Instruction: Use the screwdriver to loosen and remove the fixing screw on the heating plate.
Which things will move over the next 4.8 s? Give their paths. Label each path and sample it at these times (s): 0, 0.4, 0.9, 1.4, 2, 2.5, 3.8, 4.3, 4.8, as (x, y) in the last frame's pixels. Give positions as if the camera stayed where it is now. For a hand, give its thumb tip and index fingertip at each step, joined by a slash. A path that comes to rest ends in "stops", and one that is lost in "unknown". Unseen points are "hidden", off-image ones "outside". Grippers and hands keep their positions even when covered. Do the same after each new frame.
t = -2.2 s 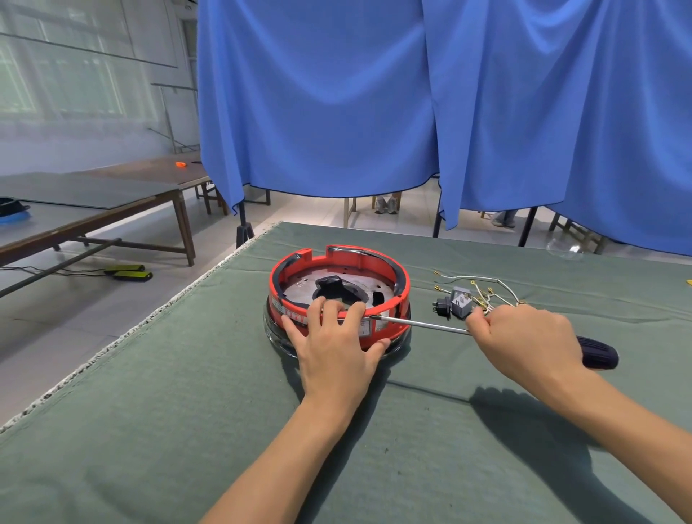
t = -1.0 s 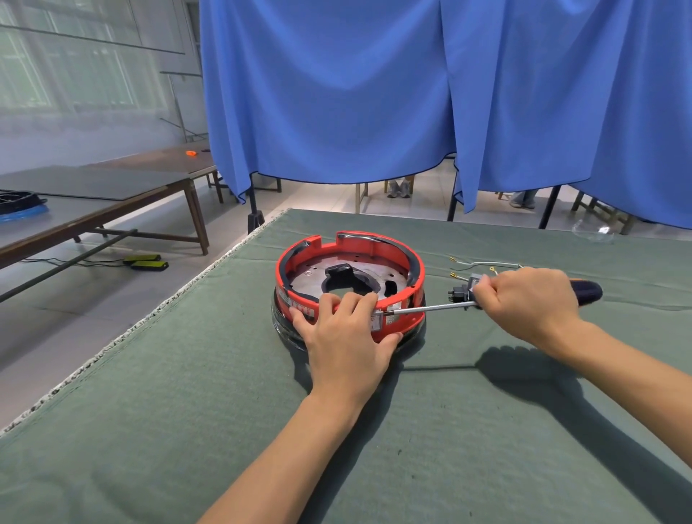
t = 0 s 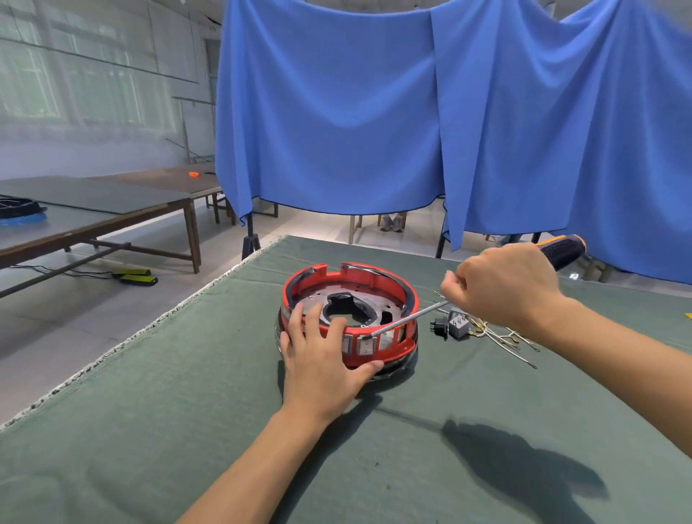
black and orange screwdriver: (474, 291) (460, 266) (434, 244) (376, 229) (362, 243) (468, 312) (474, 337) (456, 322) (482, 353)
left hand: (380, 359)/(347, 323) (375, 360)/(347, 325) (375, 362)/(356, 326) (377, 362)/(356, 330) (376, 358)/(357, 325) (375, 367)/(362, 323) (365, 371)/(365, 325) stops
right hand: (454, 267)/(488, 286) (449, 253)/(476, 259) (400, 229)/(435, 237) (352, 219)/(377, 217) (345, 228)/(365, 232) (446, 278)/(483, 302) (460, 314)/(487, 335) (454, 297)/(471, 324) (469, 325)/(491, 352)

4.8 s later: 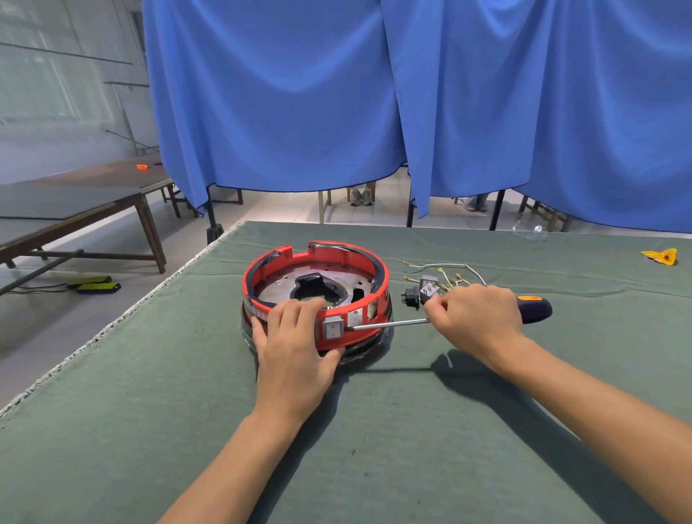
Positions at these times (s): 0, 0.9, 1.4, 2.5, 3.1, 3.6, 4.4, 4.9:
black and orange screwdriver: (452, 319) (418, 279) (447, 302) (420, 304) (442, 314) (429, 316) (409, 323) (426, 327)
right hand: (436, 292)/(460, 317) (413, 253)/(431, 277) (437, 277)/(458, 301) (417, 276)/(427, 300) (430, 288)/(456, 310) (417, 285)/(432, 307) (395, 295)/(415, 317) (402, 299)/(427, 322)

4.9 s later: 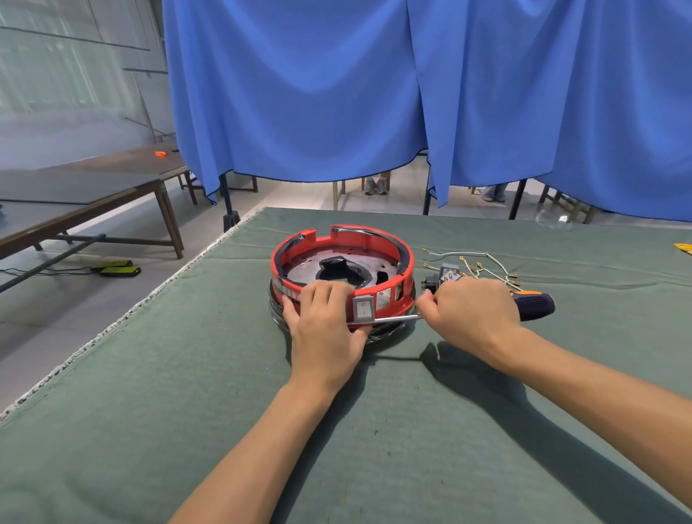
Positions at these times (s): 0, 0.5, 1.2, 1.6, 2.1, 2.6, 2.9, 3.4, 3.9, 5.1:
black and orange screwdriver: (450, 314) (442, 313) (469, 314) (433, 300) (473, 315) (508, 312) (505, 310) (465, 278) (455, 326) (462, 337)
round red heating plate assembly: (343, 282) (343, 280) (344, 284) (344, 284) (340, 283) (342, 282) (343, 284) (343, 283) (335, 282) (328, 279)
small grey square switch: (363, 309) (365, 306) (337, 288) (377, 309) (431, 292) (482, 284) stops
left hand: (363, 327)/(353, 295) (378, 315)/(362, 291) (353, 290)/(339, 270) (382, 316)/(377, 282) (376, 341)/(367, 283) (343, 332)/(340, 282) (348, 320)/(335, 282) (348, 320)/(334, 287) (342, 318)/(330, 287) (360, 296)/(339, 277)
right hand: (426, 286)/(451, 309) (414, 286)/(435, 307) (438, 285)/(491, 319) (379, 288)/(389, 304) (424, 280)/(429, 291) (482, 275)/(482, 290) (496, 276)/(490, 287) (452, 269)/(442, 297) (441, 301)/(472, 341) (454, 310)/(480, 347)

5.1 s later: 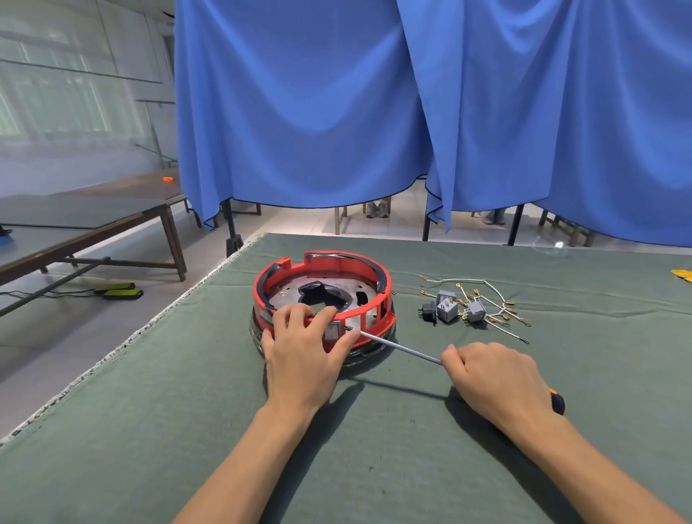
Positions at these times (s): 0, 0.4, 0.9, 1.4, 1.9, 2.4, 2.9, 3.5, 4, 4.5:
black and orange screwdriver: (456, 366) (462, 368) (451, 336) (450, 335) (465, 350) (456, 332) (438, 318) (462, 333) (460, 326) (451, 312)
left hand: (355, 326)/(334, 306) (361, 354)/(334, 312) (345, 351)/(334, 309) (334, 345)/(322, 302) (344, 342)/(332, 300) (342, 339)/(331, 298) (340, 350)/(331, 308) (341, 349)/(329, 308) (343, 341)/(330, 301) (342, 343)/(330, 306)
right hand: (449, 339)/(475, 377) (451, 335)/(472, 369) (448, 309)/(467, 337) (446, 311)/(465, 334) (456, 321)/(463, 329) (459, 311)/(476, 339) (444, 295)/(455, 315) (458, 319)/(464, 325) (458, 310)/(463, 313) (441, 285)/(462, 308)

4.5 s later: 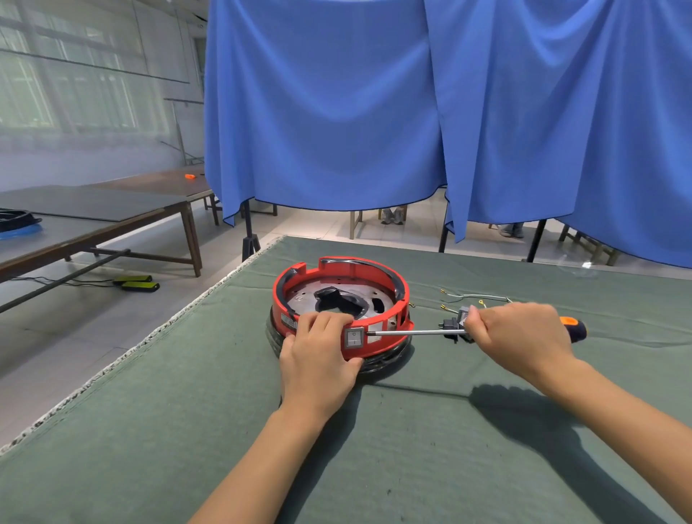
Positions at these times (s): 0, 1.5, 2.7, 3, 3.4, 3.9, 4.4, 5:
black and orange screwdriver: (476, 332) (429, 224) (390, 206) (358, 208) (358, 270) (419, 216) (420, 217) (407, 222)
left hand: (362, 357)/(352, 318) (365, 348)/(348, 316) (368, 359)/(346, 321) (369, 360)/(347, 323) (360, 350)/(345, 321) (360, 356)/(333, 316) stops
right hand: (467, 303)/(488, 329) (413, 200)/(410, 229) (370, 178)/(391, 200) (341, 171)/(353, 190) (335, 230)/(344, 244) (403, 184)/(418, 202) (403, 187)/(418, 205) (380, 200)/(399, 217)

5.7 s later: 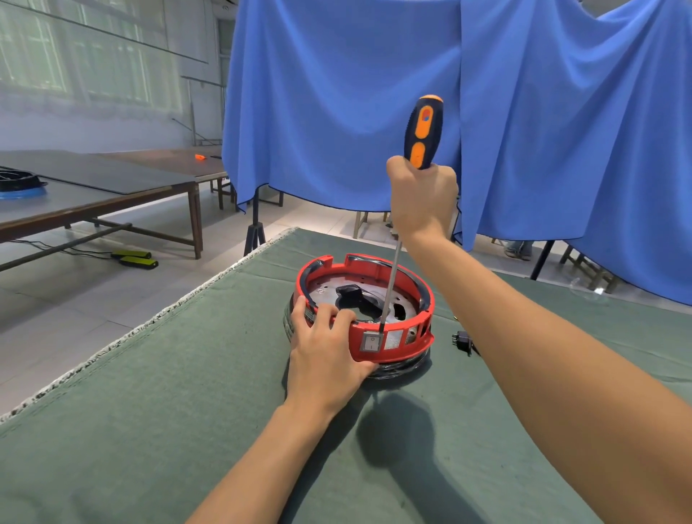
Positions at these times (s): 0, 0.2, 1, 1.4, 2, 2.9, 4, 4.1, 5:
black and orange screwdriver: (407, 214) (390, 213) (504, 275) (517, 350) (456, 361) (505, 372) (474, 342) (472, 342) (502, 367)
round red heating plate assembly: (362, 317) (363, 316) (365, 316) (366, 317) (371, 322) (366, 318) (378, 321) stops
left hand: (375, 359)/(352, 315) (377, 358)/(352, 317) (372, 358)/(355, 313) (374, 360)/(353, 319) (409, 367)/(389, 376) (390, 360)/(366, 319) (380, 369)/(365, 326) (379, 367)/(365, 324) (385, 364)/(369, 323)
right hand: (393, 168)/(410, 189) (372, 170)/(387, 190) (506, 232)/(491, 258) (532, 330)/(528, 341) (490, 351)/(516, 389) (516, 347)/(540, 386) (489, 316)/(500, 348) (487, 316)/(498, 348) (510, 342)/(535, 379)

